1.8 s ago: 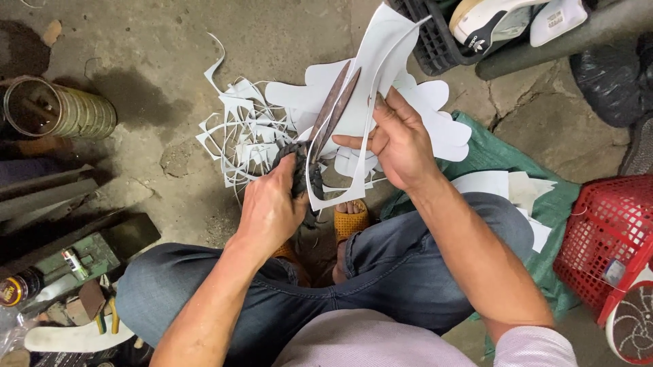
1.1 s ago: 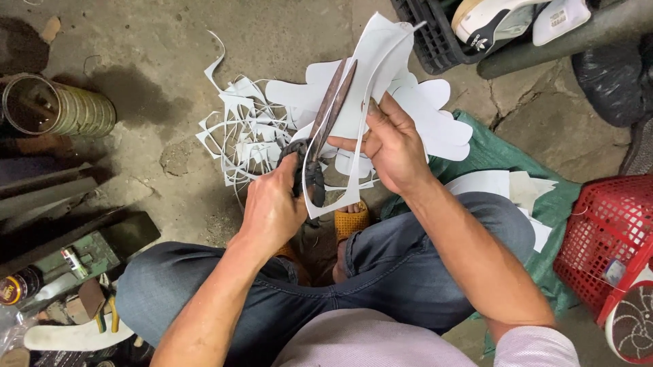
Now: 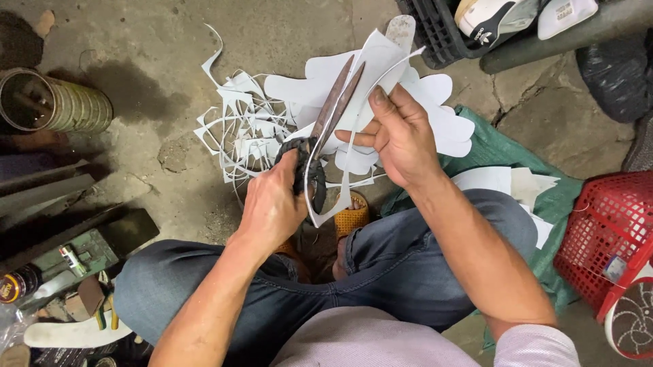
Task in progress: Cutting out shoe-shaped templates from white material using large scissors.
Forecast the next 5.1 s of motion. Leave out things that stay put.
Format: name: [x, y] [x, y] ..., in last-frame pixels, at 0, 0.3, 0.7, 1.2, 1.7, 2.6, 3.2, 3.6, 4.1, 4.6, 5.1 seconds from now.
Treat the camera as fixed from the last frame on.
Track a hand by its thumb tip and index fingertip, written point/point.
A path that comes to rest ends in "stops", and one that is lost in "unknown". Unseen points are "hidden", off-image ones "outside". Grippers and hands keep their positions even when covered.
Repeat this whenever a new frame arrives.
white insole-shaped cutout: [357, 97] [359, 94] [358, 97] [351, 102] [357, 108] [352, 115] [350, 123] [352, 128] [358, 132] [363, 143] [384, 137]
left hand: [303, 194]/[300, 161] [309, 195]/[305, 165] [313, 195]/[306, 170] [308, 193]/[302, 163] [313, 194]/[305, 162] [314, 193]/[307, 163] [318, 190]/[305, 157] [316, 191]/[307, 160] stops
right hand: [379, 98]/[369, 96] [382, 96]/[373, 95] [375, 93]/[376, 107] [364, 107]/[364, 119] [383, 92]/[380, 99] [369, 97]/[373, 115] [359, 105]/[368, 126] [365, 94]/[362, 112] [369, 96]/[363, 107] [353, 106]/[355, 104] [366, 111]/[368, 96]

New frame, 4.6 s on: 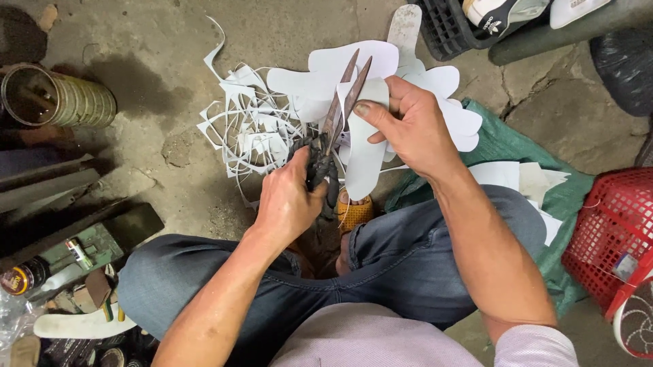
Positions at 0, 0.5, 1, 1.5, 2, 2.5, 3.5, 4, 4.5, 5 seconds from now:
large scissors with black wrapped handles: [331, 139] [334, 140] [337, 142] [335, 139] [336, 142] [341, 145] [341, 152] [301, 128] [326, 137] [337, 141]
white insole-shaped cutout: [366, 138] [388, 132] [399, 126] [390, 134] [401, 121] [409, 111] [427, 110] [407, 135] [373, 115] [373, 103]
left hand: [319, 187]/[312, 155] [314, 187]/[312, 164] [317, 190]/[317, 172] [323, 192]/[312, 155] [318, 196]/[315, 162] [318, 193]/[318, 164] [308, 198]/[316, 176] [294, 175]/[292, 158] [313, 188]/[305, 169] [318, 193]/[310, 172]
right hand: [356, 100]/[358, 98] [370, 104]/[372, 89] [377, 104]/[384, 74] [361, 111]/[359, 91] [369, 115]/[369, 89] [374, 120]/[371, 94] [387, 138]/[411, 34] [407, 80]/[401, 66] [423, 58]/[418, 61] [413, 69]/[410, 70]

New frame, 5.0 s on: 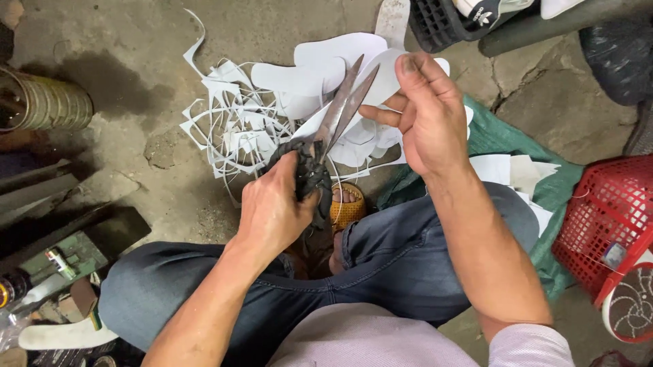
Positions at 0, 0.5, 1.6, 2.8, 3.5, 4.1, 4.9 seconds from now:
large scissors with black wrapped handles: [324, 141] [322, 137] [269, 120] [91, 221] [45, 194] [267, 149] [289, 156]
white insole-shaped cutout: [359, 102] [357, 112] [338, 123] [241, 247] [123, 47] [488, 49] [504, 60]
left hand: [306, 195]/[297, 174] [309, 191]/[299, 171] [274, 168]/[274, 143] [152, 231]/[113, 190] [124, 185]/[98, 168] [278, 194]/[270, 170] [282, 217]/[277, 178]
right hand: [401, 66]/[397, 67] [376, 84]/[371, 91] [387, 75]/[378, 65] [192, 232]/[187, 214] [148, 176]/[132, 162] [312, 100]/[320, 126] [334, 129]/[346, 159]

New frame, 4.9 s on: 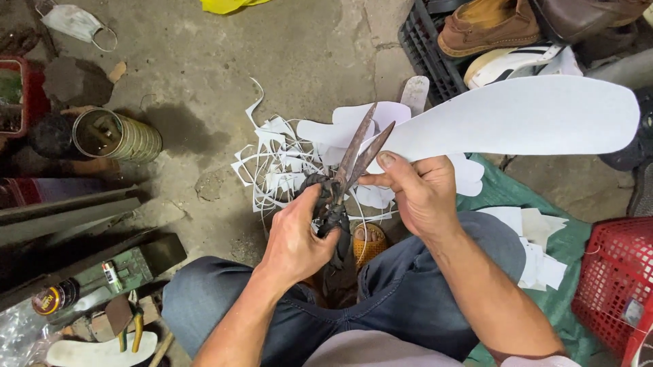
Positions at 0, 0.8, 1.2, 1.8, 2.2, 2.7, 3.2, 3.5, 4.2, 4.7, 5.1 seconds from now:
large scissors with black wrapped handles: [343, 180] [342, 182] [342, 182] [340, 187] [290, 176] [326, 184] [340, 192] [332, 200] [329, 201] [326, 204] [260, 171]
white insole-shaped cutout: [505, 117] [508, 116] [507, 114] [505, 109] [400, 86] [385, 189] [398, 224] [413, 237] [419, 242] [416, 242] [399, 173]
left hand: [333, 229]/[332, 197] [331, 229]/[330, 194] [329, 226]/[331, 194] [318, 232]/[327, 199] [310, 207]/[310, 184] [314, 230]/[315, 201] [324, 234]/[322, 199] [313, 238]/[315, 202] [307, 240]/[312, 203] [298, 236]/[309, 207] [285, 203]/[277, 188]
right hand: [382, 160]/[389, 183] [377, 165]/[387, 186] [376, 167]/[386, 188] [371, 164]/[383, 188] [374, 164]/[378, 151] [386, 141]/[381, 141] [375, 160]/[371, 155] [369, 180]/[360, 165] [369, 184]/[358, 153] [368, 185]/[359, 169] [393, 141]/[396, 133]

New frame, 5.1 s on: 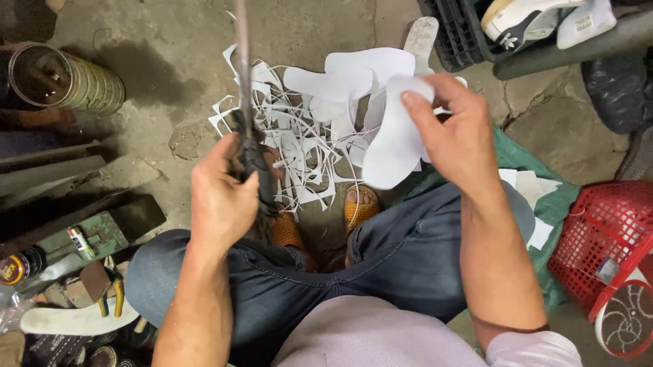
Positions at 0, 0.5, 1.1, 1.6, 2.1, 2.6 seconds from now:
large scissors with black wrapped handles: [248, 127] [133, 161] [102, 160] [149, 177] [151, 159] [158, 172]
white insole-shaped cutout: [398, 133] [418, 108] stops
left hand: [278, 165]/[269, 148] [187, 155]/[178, 156] [140, 169]/[138, 167] [195, 206]/[173, 203] [183, 190]/[150, 196] [185, 199]/[160, 201]
right hand: [408, 94]/[410, 83] [528, 114]/[571, 89] [438, 222]/[436, 224] [459, 236]/[450, 242] [470, 226]/[475, 236] [477, 237]/[474, 243]

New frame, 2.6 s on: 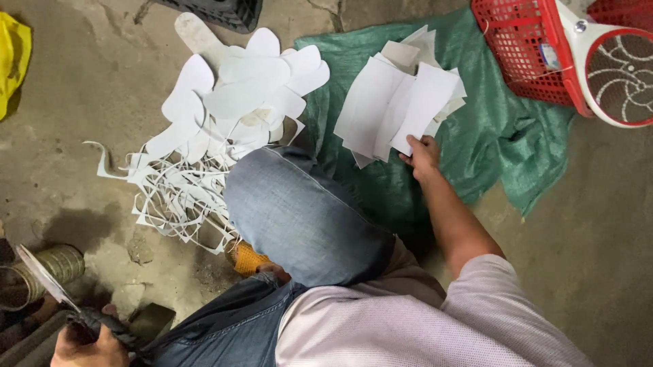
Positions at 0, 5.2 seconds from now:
large scissors with black wrapped handles: [71, 306] [115, 298]
red and white electric fly swatter: [610, 63] [451, 239]
left hand: [110, 307]/[97, 322] [143, 327]/[145, 303]
right hand: [410, 134]/[414, 140] [497, 268]/[503, 277]

